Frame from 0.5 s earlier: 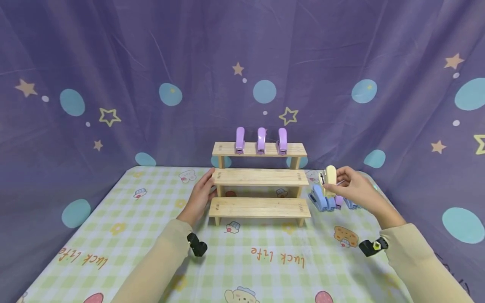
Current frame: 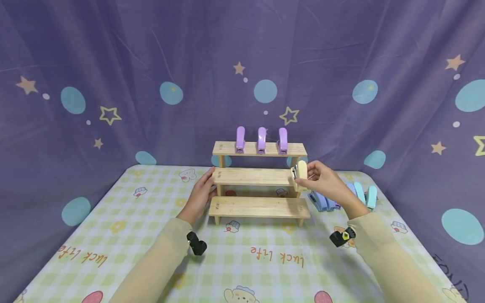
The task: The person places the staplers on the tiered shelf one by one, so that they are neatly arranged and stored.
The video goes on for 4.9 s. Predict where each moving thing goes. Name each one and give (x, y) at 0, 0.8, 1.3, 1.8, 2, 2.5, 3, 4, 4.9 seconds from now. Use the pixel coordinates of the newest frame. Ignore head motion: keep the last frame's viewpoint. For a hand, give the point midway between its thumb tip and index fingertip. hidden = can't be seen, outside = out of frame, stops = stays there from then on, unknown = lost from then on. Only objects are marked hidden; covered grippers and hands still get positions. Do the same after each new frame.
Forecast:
pale yellow mini stapler: (300, 175) (254, 173) (233, 168) (226, 167) stops
right hand: (294, 177) (248, 175) (227, 171) (219, 169) (219, 169) (217, 168) (218, 167) (230, 171) (269, 176)

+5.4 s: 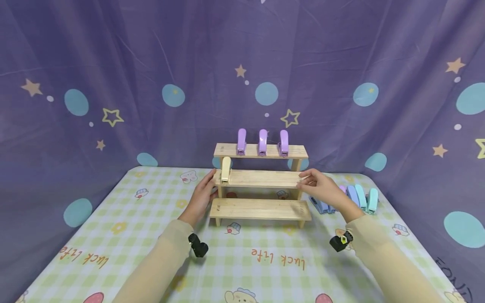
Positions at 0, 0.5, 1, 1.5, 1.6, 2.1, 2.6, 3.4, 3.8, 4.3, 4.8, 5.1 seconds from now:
blue mini stapler: (320, 206) (320, 206) (320, 206) (319, 200) (319, 200) (318, 200) (318, 199) (317, 199) (319, 198) (320, 192) (323, 183) (318, 181)
right hand: (292, 181) (308, 185) (315, 191) (315, 194) (315, 195) (314, 199) (313, 202) (313, 203) (314, 201) (317, 194) (319, 186) (314, 182)

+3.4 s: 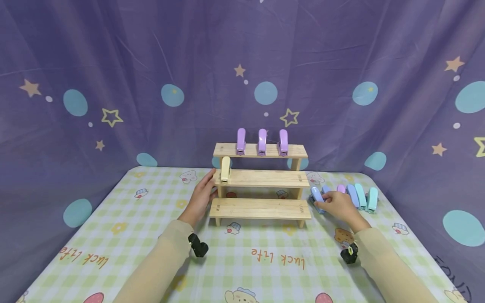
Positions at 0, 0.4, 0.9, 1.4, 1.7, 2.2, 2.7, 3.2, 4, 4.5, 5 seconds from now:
blue mini stapler: (317, 199) (318, 197) (320, 191) (322, 183) (317, 180) (298, 177) (276, 174) (257, 173) (250, 170) stops
right hand: (313, 203) (314, 200) (316, 193) (318, 185) (313, 181) (295, 180) (271, 178) (252, 177) (244, 173) stops

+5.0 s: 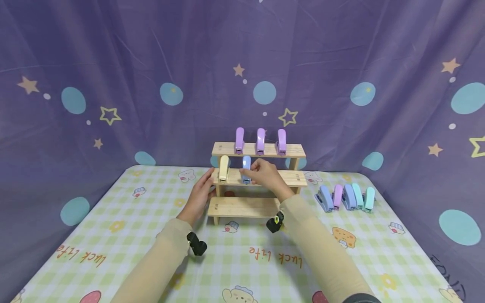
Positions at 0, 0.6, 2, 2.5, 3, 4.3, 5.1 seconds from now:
right hand: (240, 172) (242, 171) (311, 182) (322, 186) (322, 192) (318, 201) (320, 195)

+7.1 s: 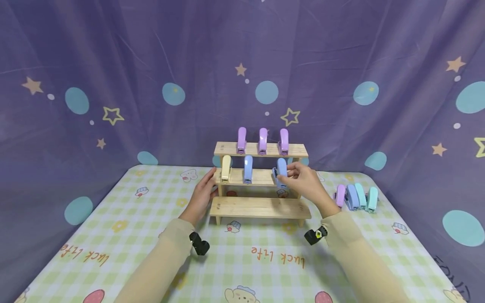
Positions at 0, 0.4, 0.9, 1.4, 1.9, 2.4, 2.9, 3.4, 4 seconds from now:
blue mini stapler: (280, 173) (276, 172) (273, 171) stops
right hand: (276, 173) (271, 172) (267, 171) (266, 170) (266, 169) (270, 170) (288, 175) (313, 180) (332, 192)

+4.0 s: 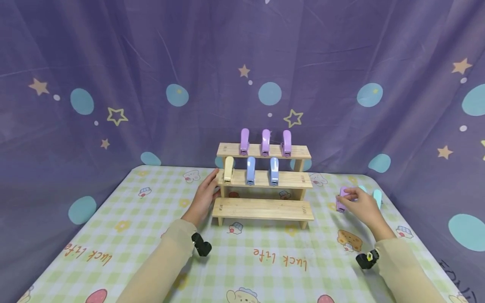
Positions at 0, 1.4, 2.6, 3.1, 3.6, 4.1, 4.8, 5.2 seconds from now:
purple mini stapler: (342, 199) (343, 198) (339, 195) (332, 184) (321, 177) (305, 176) (300, 173) (299, 172)
right hand: (335, 194) (337, 200) (333, 195) (326, 184) (316, 178) (300, 176) (295, 173) (295, 172)

